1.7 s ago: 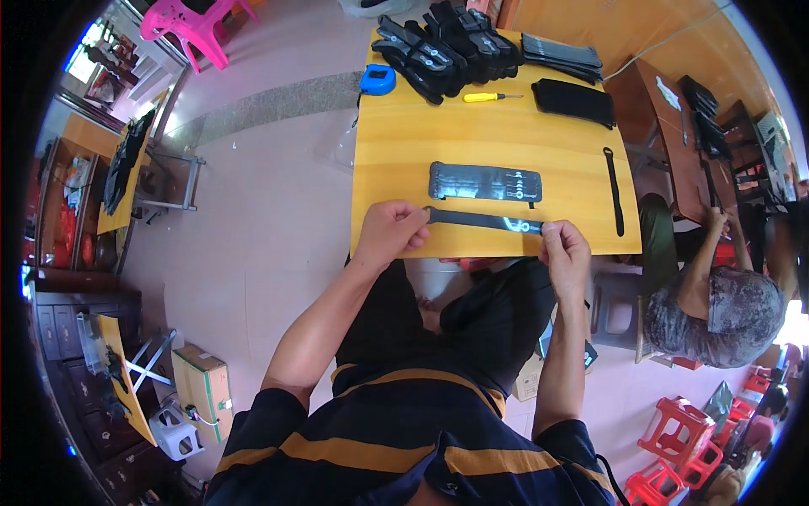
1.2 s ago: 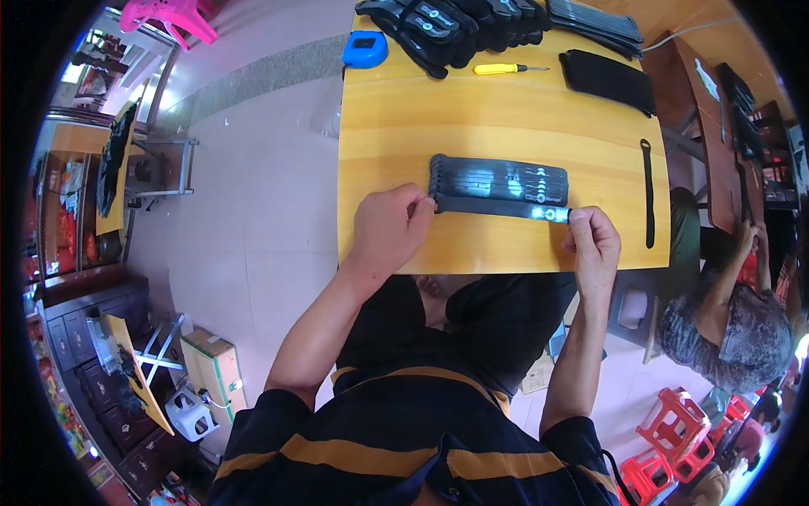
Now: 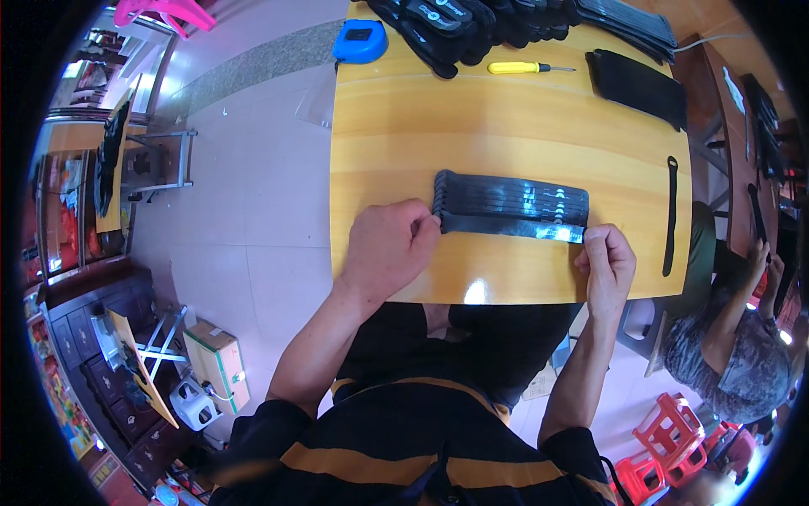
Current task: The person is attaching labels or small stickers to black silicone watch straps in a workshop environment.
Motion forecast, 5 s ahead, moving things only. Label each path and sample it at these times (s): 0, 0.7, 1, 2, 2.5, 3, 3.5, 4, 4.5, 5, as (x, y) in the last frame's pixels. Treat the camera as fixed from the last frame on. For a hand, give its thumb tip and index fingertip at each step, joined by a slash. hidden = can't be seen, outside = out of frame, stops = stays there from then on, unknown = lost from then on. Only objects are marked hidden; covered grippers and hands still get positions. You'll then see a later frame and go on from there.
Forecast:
left hand: (435, 219)/(425, 230) (436, 219)/(424, 231) (437, 218)/(425, 230) (436, 220)/(425, 232) (437, 219)/(422, 232) (435, 220)/(424, 232) (434, 218)/(422, 230) (426, 238)/(417, 190) (458, 292)/(450, 211) (453, 282)/(451, 209)
right hand: (593, 227)/(583, 243) (591, 226)/(582, 243) (591, 226)/(582, 241) (585, 225)/(580, 240) (579, 224)/(581, 237) (581, 225)/(580, 237) (581, 223)/(580, 235) (487, 260)/(510, 206) (486, 277)/(526, 208) (537, 263)/(589, 215)

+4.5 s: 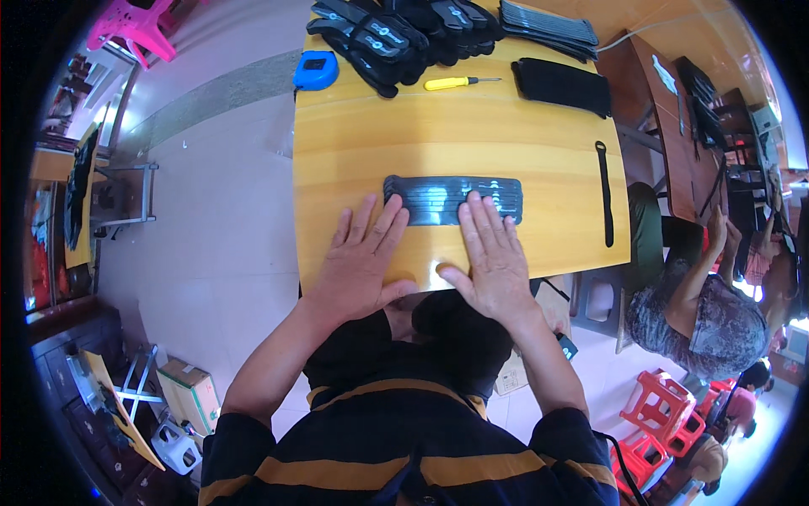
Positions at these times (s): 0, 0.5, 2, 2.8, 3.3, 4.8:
left hand: (416, 287)/(401, 214) (411, 279)/(401, 212) (374, 227)/(382, 199) (373, 225)/(383, 200) (373, 224)/(382, 198) (360, 229)/(381, 209)
right hand: (439, 271)/(468, 205) (485, 254)/(528, 205) (469, 265)/(495, 217) (469, 264)/(495, 217) unknown

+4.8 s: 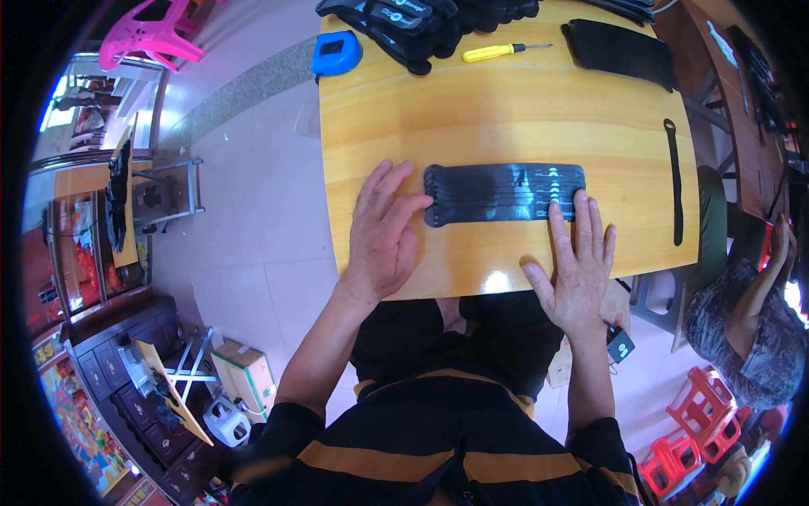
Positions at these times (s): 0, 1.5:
left hand: (400, 224)/(422, 201) (364, 244)/(375, 221)
right hand: (523, 261)/(554, 206) (644, 190)/(667, 177)

